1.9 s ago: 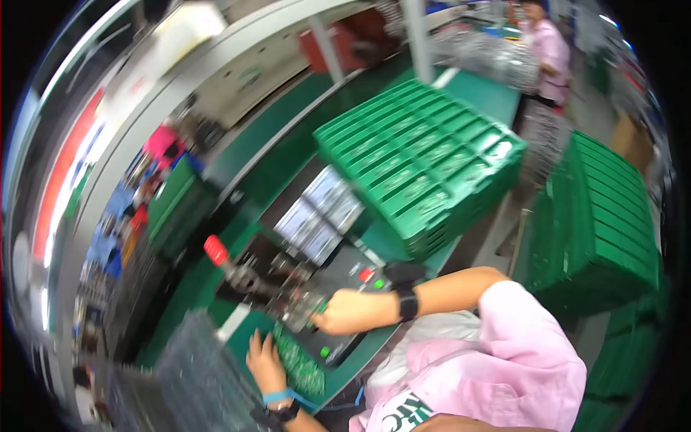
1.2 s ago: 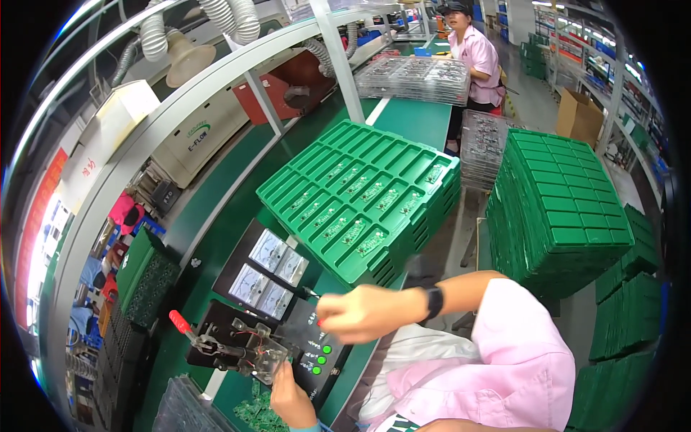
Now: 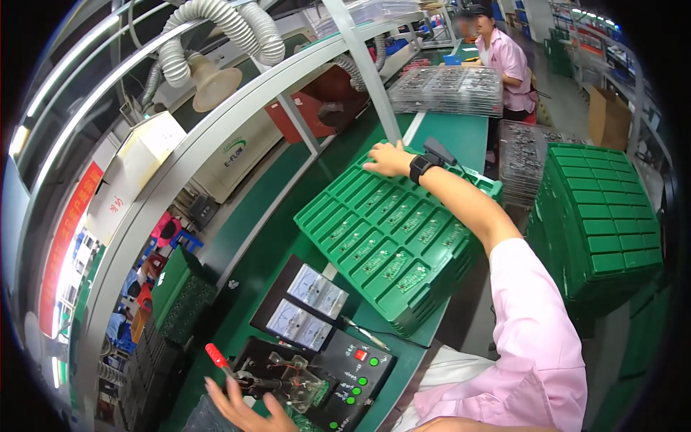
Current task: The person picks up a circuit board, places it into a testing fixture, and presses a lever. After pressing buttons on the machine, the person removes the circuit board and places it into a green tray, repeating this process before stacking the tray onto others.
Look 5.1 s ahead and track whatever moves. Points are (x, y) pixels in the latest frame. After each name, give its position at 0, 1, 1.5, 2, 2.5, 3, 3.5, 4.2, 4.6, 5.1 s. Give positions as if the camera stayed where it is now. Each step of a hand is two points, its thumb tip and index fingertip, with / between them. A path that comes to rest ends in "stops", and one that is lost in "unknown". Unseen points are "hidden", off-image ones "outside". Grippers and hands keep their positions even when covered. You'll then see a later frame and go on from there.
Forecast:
red-handled clamp lever: (216, 355) (216, 355) (216, 355) (216, 355) (216, 355) (216, 355) (216, 355) (216, 355) (216, 355) (259, 418)
small green circuit board: (317, 394) (317, 394) (317, 394) (317, 394) (325, 388) (322, 391) (330, 394) (415, 273) (354, 166) (350, 181)
small green circuit board: hidden hidden hidden (287, 412) (287, 403) (305, 426) (311, 413) (320, 387) (323, 392) (312, 399)
left hand: (261, 390)/(235, 379) (322, 414)/(301, 406) (340, 409)/(299, 398) outside/(278, 429) (288, 405)/(285, 405) (308, 431)/(307, 426) (315, 424)/(308, 415) (356, 394)/(330, 383) (370, 399)/(338, 386) (286, 417)/(245, 392)
right hand: (364, 165)/(372, 156) (390, 400)/(365, 396) (371, 396)/(356, 390) (262, 391)/(231, 375) (339, 390)/(335, 386) (337, 390)/(335, 387) (346, 393)/(342, 391) (435, 262)/(417, 264) (365, 166)/(352, 163) (350, 252)/(330, 244)

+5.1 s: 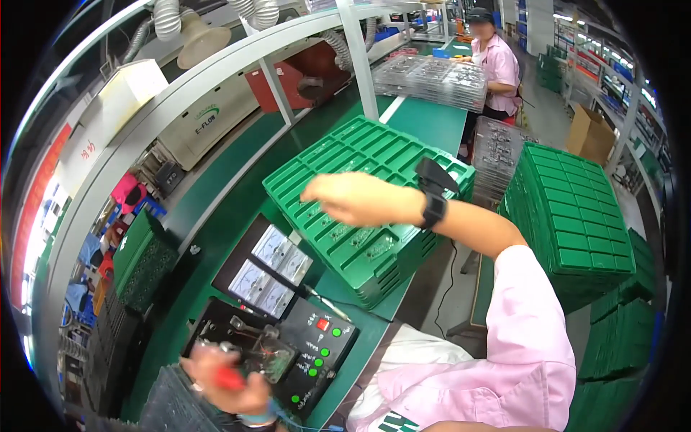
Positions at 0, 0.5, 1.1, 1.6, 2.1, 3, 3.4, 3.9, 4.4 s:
red-handled clamp lever: (225, 377) (175, 311) (175, 311) (175, 311) (175, 311) (175, 311) (175, 311) (175, 311) (252, 360)
small green circuit board: (280, 365) (280, 365) (280, 365) (280, 365) (284, 356) (384, 265) (333, 143) (316, 154) (289, 184)
small green circuit board: hidden hidden hidden hidden (247, 393) (290, 338) (281, 354) (287, 353) (287, 353)
left hand: (252, 376)/(210, 347) (287, 387)/(269, 378) (294, 378)/(268, 365) (256, 408)/(244, 401) (253, 399)/(247, 390) (332, 343)/(300, 329) (346, 368)/(299, 349) (342, 379)/(308, 359) (306, 387)/(292, 374)
right hand: (328, 208)/(310, 198) (354, 361)/(328, 359) (341, 372)/(318, 360) (266, 369)/(238, 365) (306, 361)/(295, 356) (351, 252)/(342, 258) (344, 145)/(333, 136) (338, 154)/(329, 144) (370, 345)/(344, 340)

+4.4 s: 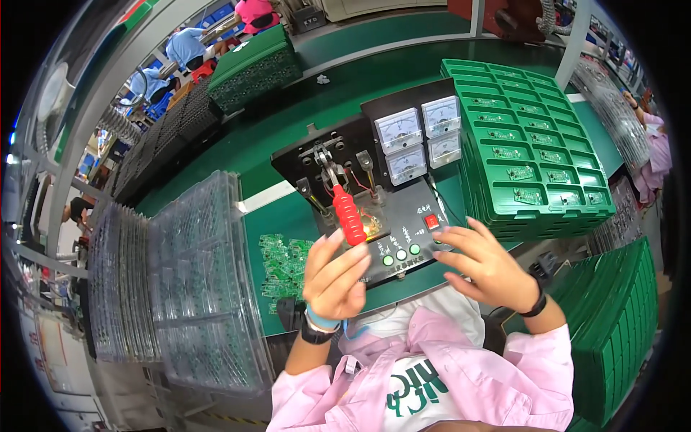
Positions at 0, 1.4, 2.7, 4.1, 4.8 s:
red-handled clamp lever: (348, 216) (305, 107) stops
small green circuit board: (368, 229) (368, 229) (533, 90) (529, 107) (529, 107)
left hand: (373, 279)/(373, 258) (302, 269)/(294, 256) (392, 279)/(389, 253) (373, 265)/(354, 231) (308, 264)/(299, 254)
right hand: (452, 277)/(438, 256) (372, 206)/(350, 194) (539, 91)/(535, 83) (398, 276)/(394, 257) (330, 160)/(316, 116)

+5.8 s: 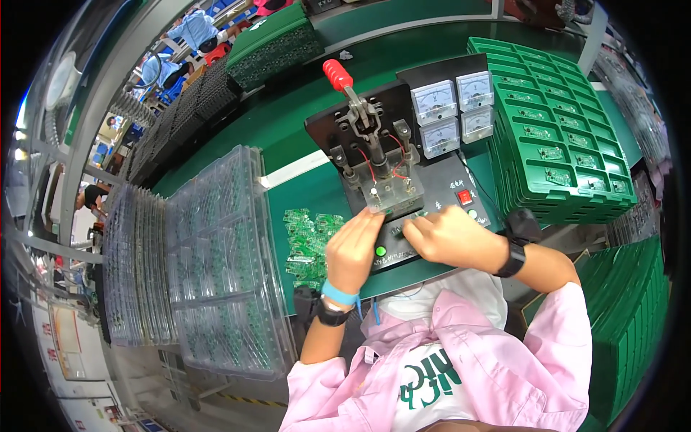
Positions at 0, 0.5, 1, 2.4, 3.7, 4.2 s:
red-handled clamp lever: (337, 76) (337, 76) (338, 76) (326, 114) (352, 70) (352, 70)
small green circuit board: (406, 225) (524, 52) (504, 47) stops
small green circuit board: (378, 214) (394, 203) (410, 200) hidden (522, 57) hidden
left hand: (371, 228)/(377, 211) (413, 231)/(408, 211) (378, 133)/(335, 87) (392, 244)/(360, 211) (333, 244)/(329, 236) (324, 230)/(323, 222)
right hand: (422, 235)/(422, 229) (534, 54)/(534, 50) (518, 26)/(506, 9) (340, 210)/(313, 177) (525, 58)/(523, 57) (486, 38)/(479, 33)

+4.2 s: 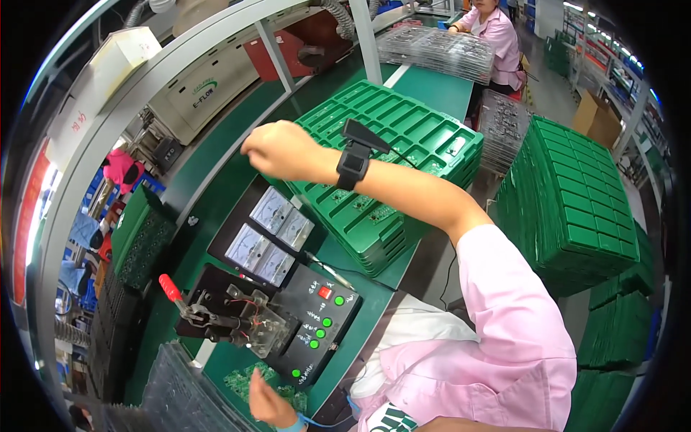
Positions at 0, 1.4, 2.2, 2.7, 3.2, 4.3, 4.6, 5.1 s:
small green circuit board: (259, 373) (284, 327) (289, 327) (289, 327) (289, 327) (381, 179) (369, 88) (298, 136)
left hand: (254, 379)/(249, 373) (322, 331)/(295, 321) (304, 348)/(267, 342) (309, 354)/(269, 342) (266, 392)/(250, 386) (313, 343)/(294, 329) (322, 344)/(289, 332) (334, 356)/(300, 339)
right hand: (256, 152)/(251, 151) (178, 301)/(167, 279) (354, 342)/(332, 336) (337, 348)/(317, 340) (269, 338)/(240, 332) (387, 176)/(377, 174) (373, 85)/(372, 79) (321, 132)/(297, 124)

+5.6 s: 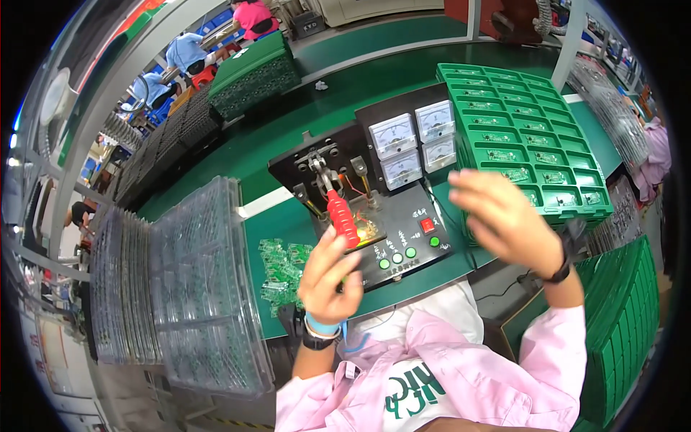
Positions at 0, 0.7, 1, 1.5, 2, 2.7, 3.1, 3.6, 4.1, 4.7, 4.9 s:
red-handled clamp lever: (342, 219) (298, 118) (298, 118) (298, 118) (298, 118) (298, 118) (298, 118) (331, 228) (336, 227) (280, 95) (290, 121)
small green circuit board: (364, 232) (364, 232) (364, 232) (364, 232) (366, 238) (539, 179) (547, 99) (549, 100) (549, 100) (549, 100) hidden
small green circuit board: hidden hidden hidden (302, 252) (303, 251) (360, 233) stops
left hand: (359, 268)/(351, 247) (355, 255)/(327, 233) (366, 258)/(342, 228) (283, 271)/(271, 259) (303, 261)/(306, 252) (376, 256)/(374, 237) (340, 205)/(304, 166) (354, 284)/(333, 260) (350, 262)/(330, 238) (325, 265)/(303, 242) (288, 272)/(280, 257)
right hand: (479, 219)/(456, 196) (410, 283)/(393, 262) (400, 282)/(389, 260) (370, 255)/(353, 229) (382, 249)/(377, 243) (553, 180)/(548, 167) (562, 115)/(554, 99) (512, 163)/(501, 138) unknown

